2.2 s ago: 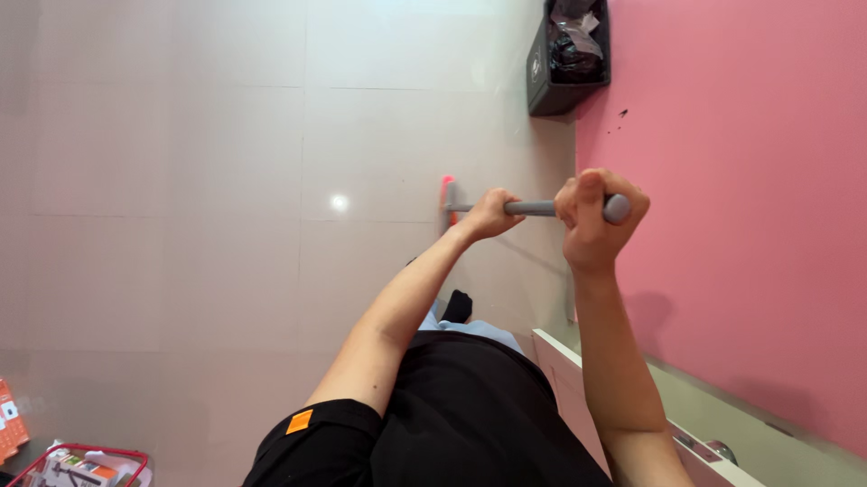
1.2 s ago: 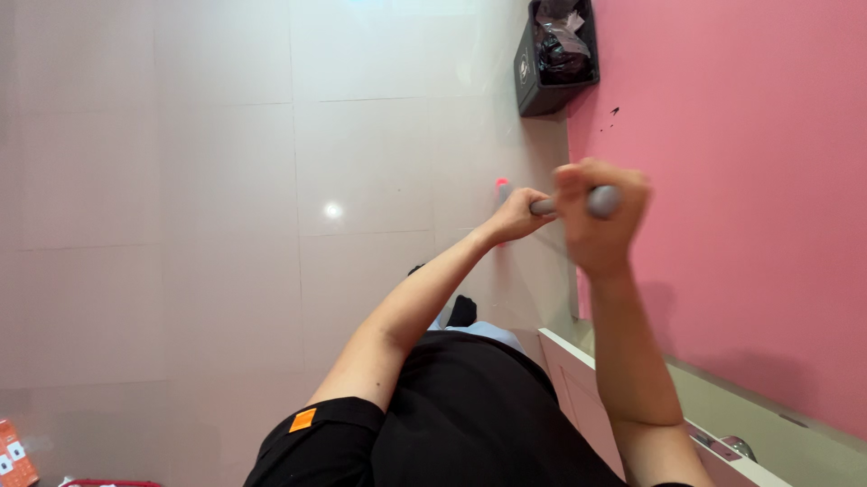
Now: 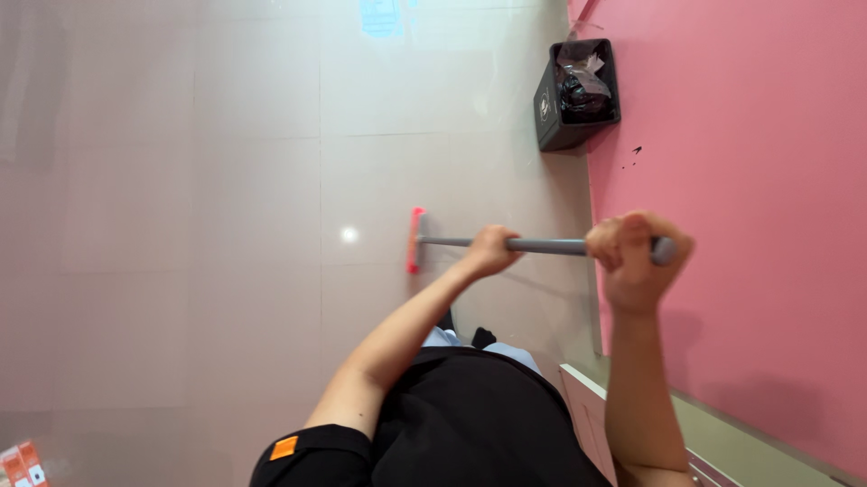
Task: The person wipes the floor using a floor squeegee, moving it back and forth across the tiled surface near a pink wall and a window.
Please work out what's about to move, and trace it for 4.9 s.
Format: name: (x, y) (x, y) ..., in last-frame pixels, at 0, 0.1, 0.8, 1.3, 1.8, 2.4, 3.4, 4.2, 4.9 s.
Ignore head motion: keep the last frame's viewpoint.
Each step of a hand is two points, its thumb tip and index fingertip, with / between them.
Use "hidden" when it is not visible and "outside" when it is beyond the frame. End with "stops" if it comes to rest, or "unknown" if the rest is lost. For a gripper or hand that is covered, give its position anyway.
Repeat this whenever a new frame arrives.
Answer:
gray-handled floor squeegee with pink head: (513, 245) (530, 245) (507, 234) (461, 239) (584, 218) (550, 205) (634, 191) (535, 197) (652, 196)
left hand: (522, 250)/(518, 246) (542, 250)/(536, 248) (524, 243)/(515, 245) (467, 246)/(466, 246) (591, 231)/(585, 231) (546, 218)/(544, 220) (635, 209)/(628, 211) (526, 210)/(524, 210) (644, 215)/(630, 217)
right hand: (635, 215)/(619, 251) (651, 213)/(639, 258) (569, 201)/(574, 243) (552, 206)/(544, 241) (692, 162)/(682, 214) (657, 152)/(647, 196) (712, 134)/(705, 172) (647, 151)/(638, 188) (772, 126)/(757, 174)

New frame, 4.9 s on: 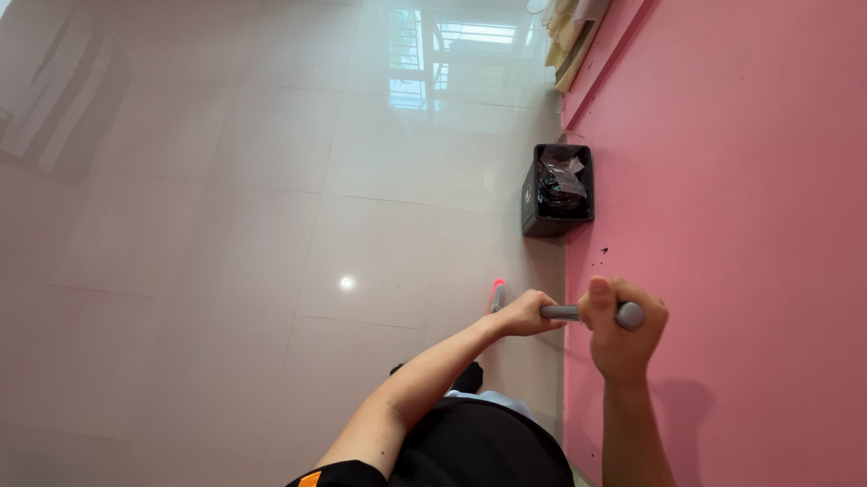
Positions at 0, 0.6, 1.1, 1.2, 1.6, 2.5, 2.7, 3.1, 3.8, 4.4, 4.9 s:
gray-handled floor squeegee with pink head: (547, 311) (499, 300) (511, 297) (532, 297) (555, 303) (472, 271) (519, 267) (541, 270) (467, 248) (541, 245) (515, 239)
left hand: (562, 323)/(551, 323) (505, 309)/(500, 310) (517, 304)/(511, 304) (539, 306)/(535, 306) (575, 315)/(554, 319) (476, 280)/(474, 282) (528, 284)/(524, 285) (555, 287)/(554, 286) (476, 266)/(475, 267) (561, 267)/(562, 267) (529, 265)/(528, 266)
right hand: (601, 275)/(598, 314) (575, 281)/(571, 312) (620, 273)/(604, 305) (654, 274)/(637, 308) (574, 272)/(571, 290) (563, 250)/(552, 274) (615, 237)/(605, 277) (527, 231)/(531, 249) (539, 209)/(533, 241) (549, 190)/(547, 202) (538, 191)/(541, 222)

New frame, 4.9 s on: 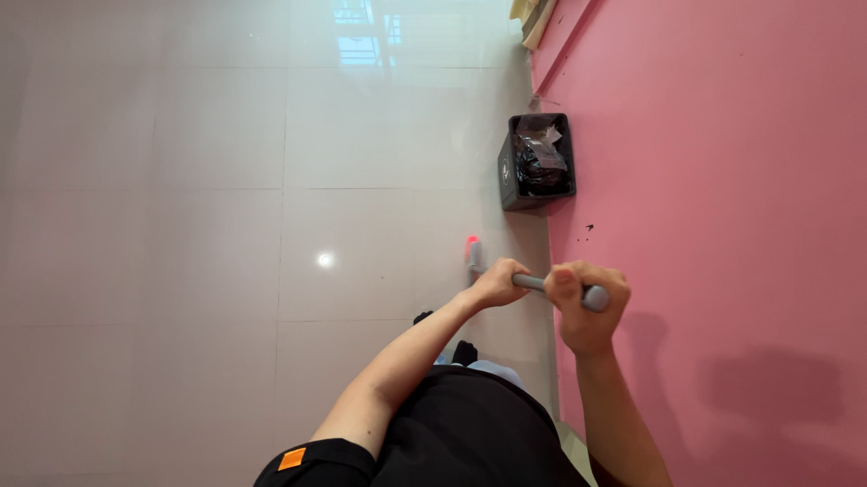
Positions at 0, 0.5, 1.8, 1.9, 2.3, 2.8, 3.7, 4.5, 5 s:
gray-handled floor squeegee with pink head: (519, 280) (462, 271) (460, 270) (446, 270) (497, 254) (562, 255) (521, 236) (563, 226) (526, 224)
left hand: (529, 286)/(528, 287) (472, 275)/(469, 279) (469, 273)/(468, 277) (455, 273)/(453, 277) (510, 260)/(503, 262) (576, 266)/(571, 265) (523, 248)/(519, 247) (555, 239)/(558, 238) (518, 232)/(514, 233)
right hand: (555, 266)/(558, 294) (549, 251)/(546, 285) (545, 252)/(546, 289) (532, 251)/(530, 285) (608, 222)/(596, 265) (558, 232)/(566, 252) (640, 191)/(628, 230) (660, 180)/(657, 221) (640, 181)/(631, 216)

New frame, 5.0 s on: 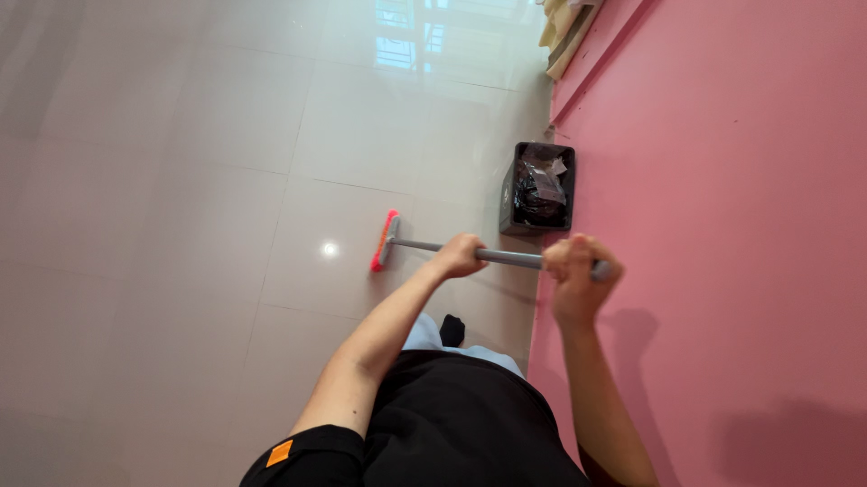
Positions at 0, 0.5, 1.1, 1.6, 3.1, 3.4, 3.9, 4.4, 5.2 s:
gray-handled floor squeegee with pink head: (482, 254) (547, 268) (479, 234) (489, 222) (433, 205) (433, 198) (486, 200) (458, 191) (466, 174)
left hand: (485, 260)/(481, 261) (557, 287)/(548, 285) (483, 251)/(480, 251) (494, 239)/(493, 239) (442, 227)/(436, 229) (449, 217)/(440, 217) (508, 223)/(505, 227) (477, 216)/(475, 217) (485, 206)/(489, 205)
right hand: (582, 234)/(570, 268) (571, 233)/(566, 243) (557, 207)/(551, 242) (600, 186)/(580, 218) (491, 172)/(488, 206) (512, 164)/(500, 195) (484, 140)/(488, 167) (503, 137)/(502, 172) (493, 106)/(493, 135)

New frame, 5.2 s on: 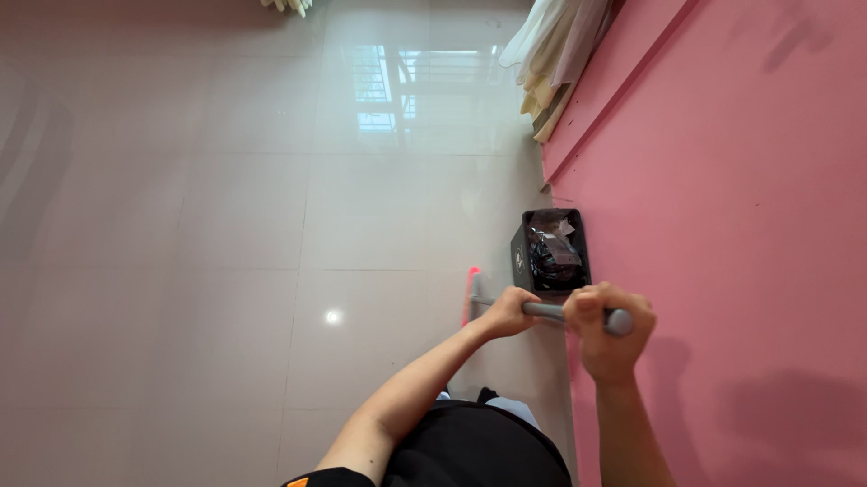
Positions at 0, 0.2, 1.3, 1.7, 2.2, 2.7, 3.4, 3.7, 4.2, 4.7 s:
gray-handled floor squeegee with pink head: (530, 308) (522, 308) (505, 294) (545, 296) (515, 285) (533, 274) (538, 278) (509, 275) (558, 261) (552, 266)
left hand: (536, 316)/(538, 313) (536, 312)/(531, 314) (513, 301)/(509, 301) (553, 302)/(542, 308) (520, 293)/(516, 295) (539, 285)/(532, 286) (542, 290)/(539, 291) (513, 285)/(507, 288) (561, 276)/(558, 275) (550, 283)/(545, 283)
right hand: (590, 292)/(586, 311) (516, 297)/(526, 315) (609, 263)/(597, 293) (551, 280)/(556, 294) (589, 251)/(595, 282) (631, 225)/(622, 260) (588, 247)/(598, 273) (601, 235)/(595, 264) (665, 214)/(656, 249) (606, 236)/(607, 260)

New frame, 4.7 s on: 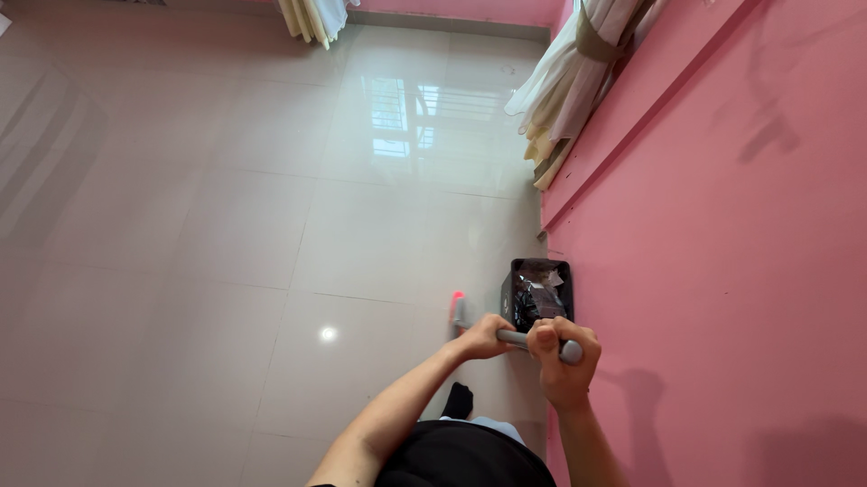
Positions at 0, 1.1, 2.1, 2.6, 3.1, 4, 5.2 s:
gray-handled floor squeegee with pink head: (505, 335) (528, 332) (465, 301) (509, 291) (469, 257) (506, 250) (502, 239)
left hand: (513, 346)/(509, 345) (540, 343)/(543, 338) (476, 310)/(473, 309) (530, 309)/(520, 309) (485, 273)/(476, 276) (527, 263)/(513, 270) (526, 251)/(511, 260)
right hand: (539, 325)/(543, 346) (539, 314)/(545, 327) (534, 279)/(532, 306) (522, 247)/(523, 268) (533, 206)/(527, 236) (513, 188)/(522, 218) (512, 174)/(516, 200)

